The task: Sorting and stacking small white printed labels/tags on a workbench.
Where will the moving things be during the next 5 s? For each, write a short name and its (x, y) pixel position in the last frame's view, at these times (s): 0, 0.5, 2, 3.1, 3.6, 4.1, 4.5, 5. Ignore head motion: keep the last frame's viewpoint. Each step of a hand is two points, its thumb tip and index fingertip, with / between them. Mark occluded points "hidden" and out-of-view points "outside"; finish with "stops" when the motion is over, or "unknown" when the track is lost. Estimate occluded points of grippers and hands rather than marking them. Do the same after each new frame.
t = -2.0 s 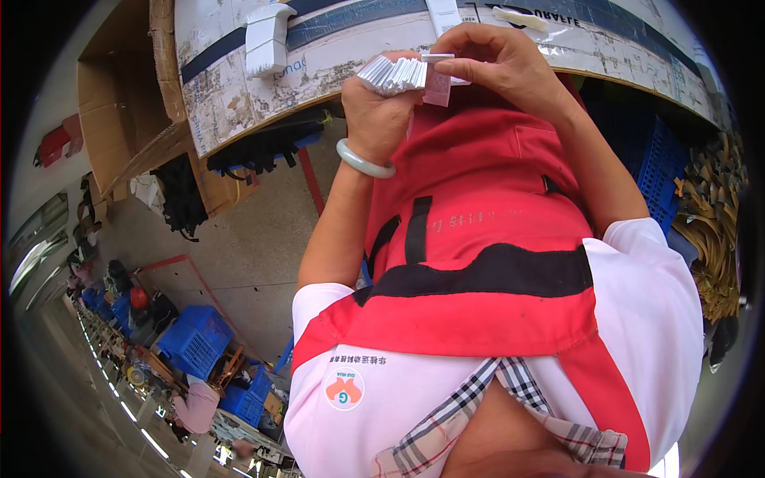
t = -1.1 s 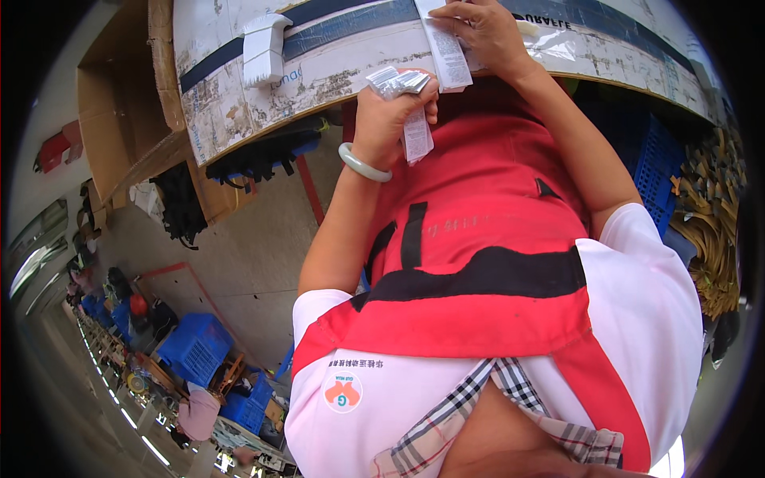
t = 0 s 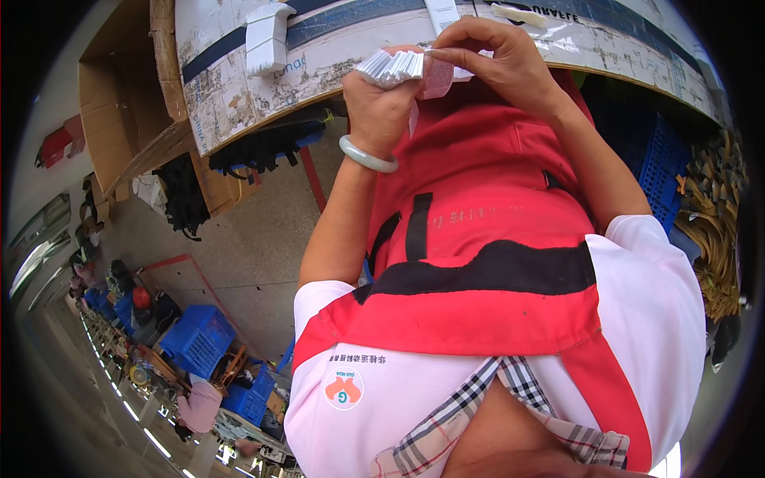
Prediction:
bundle of white printed labels: (392, 69) (391, 72) (394, 67) (418, 113) (397, 66) (387, 69) (387, 74) (386, 78)
white printed label: (438, 74) (437, 81) (446, 73) (426, 122) hidden hidden hidden hidden
white printed label: hidden hidden hidden hidden (458, 44) (433, 80) stops
left hand: (426, 69)/(425, 57) (428, 67)/(425, 60) (429, 65)/(425, 51) (435, 87)/(439, 81) (435, 66)/(427, 54) (416, 72)/(416, 53) (417, 83)/(416, 60) (419, 77)/(417, 62)
right hand: (444, 57)/(439, 50) (447, 55)/(441, 51) (452, 49)/(442, 40) (435, 76)/(427, 70) (455, 15)/(453, 5) (445, 55)/(441, 54) (443, 59)/(439, 55) (442, 65)/(436, 61)

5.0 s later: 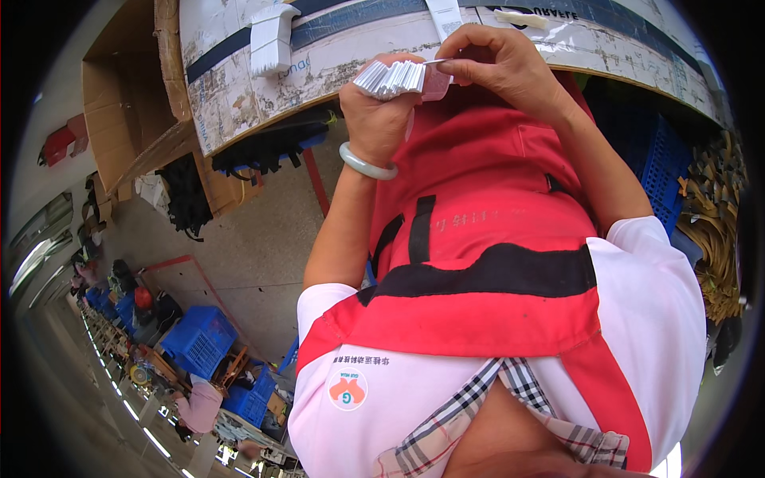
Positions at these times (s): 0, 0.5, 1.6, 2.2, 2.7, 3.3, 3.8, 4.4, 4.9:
bundle of white printed labels: (391, 79) (412, 111) (400, 56) (392, 57) (392, 67) (408, 101) (414, 100) (397, 61) (391, 71)
white printed label: (436, 81) (431, 117) hidden hidden hidden hidden hidden hidden hidden
white printed label: hidden hidden (469, 52) (438, 62) (435, 67) (432, 112) hidden hidden hidden
white printed label: hidden hidden hidden hidden hidden hidden (463, 53) (438, 59) (434, 66)
left hand: (424, 78)/(422, 63) (399, 73)/(429, 73) (433, 59)/(419, 40) (428, 58)/(426, 44) (424, 64)/(423, 52) (412, 55)/(429, 64) (434, 76)/(435, 67) (426, 65)/(421, 46) (425, 69)/(421, 54)
right hand: (446, 66)/(441, 63) (429, 83)/(428, 81) (460, 19)/(459, 16) (448, 48)/(439, 38) (447, 58)/(440, 50) (438, 83)/(441, 86) (453, 27)/(449, 15) (455, 49)/(451, 41) (449, 58)/(444, 49)

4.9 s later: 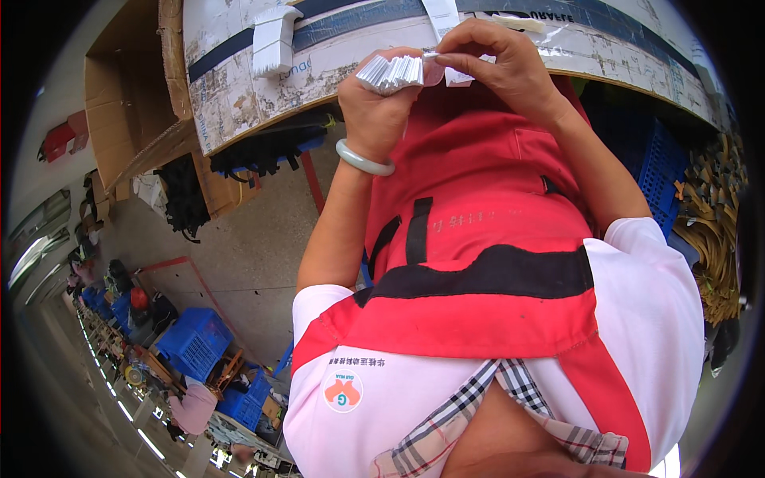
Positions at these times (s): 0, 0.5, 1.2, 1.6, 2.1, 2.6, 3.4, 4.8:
bundle of white printed labels: (391, 74) (399, 99) (411, 104) (399, 69) (412, 52) (396, 62) (393, 75) (407, 108)
white printed label: (433, 69) (447, 134) (453, 48) (458, 54) (442, 71) (432, 75) (435, 88) (438, 133)
left hand: (424, 72)/(420, 57) (419, 72)/(422, 66) (431, 81)/(433, 73) (433, 72)/(427, 57) (428, 54)/(427, 28) (426, 68)/(426, 50) (424, 74)/(423, 58) (417, 69)/(425, 67)
right hand: (448, 61)/(443, 53) (465, 104)/(461, 108) (445, 8)/(448, 4) (453, 13)/(455, 9) (447, 29)/(452, 25) (446, 48)/(443, 39) (446, 67)/(440, 57) (438, 102)/(441, 105)

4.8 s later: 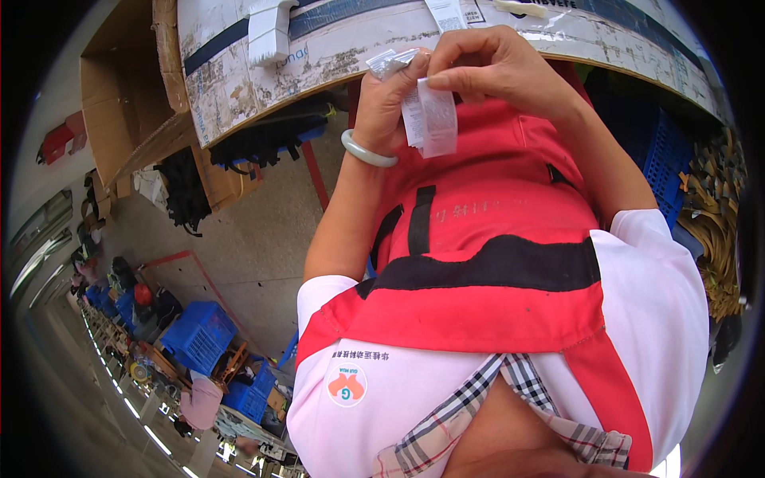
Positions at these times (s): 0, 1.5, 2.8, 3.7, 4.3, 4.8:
bundle of white printed labels: (406, 93) (366, 51) (361, 31) (359, 33) (350, 35) (356, 32)
left hand: (416, 52)/(424, 51) (400, 65)/(399, 31) (364, 50)/(338, 26) stops
right hand: (438, 85)/(442, 88) (389, 48)/(379, 29) outside outside outside outside

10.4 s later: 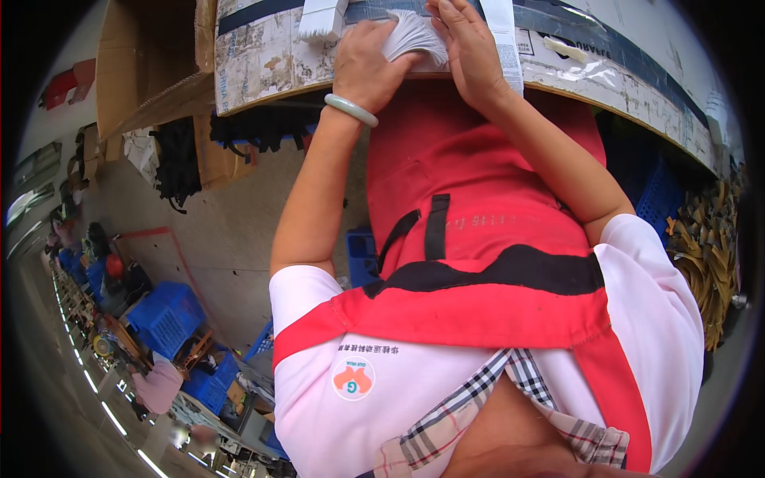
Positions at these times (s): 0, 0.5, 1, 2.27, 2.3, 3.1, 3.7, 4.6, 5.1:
right hand: (448, 4)/outside (445, 7)/outside (446, 68)/(459, 44) (442, 67)/(445, 64) (442, 68)/(445, 65) (443, 31)/(438, 16) outside outside (404, 70)/(364, 18)

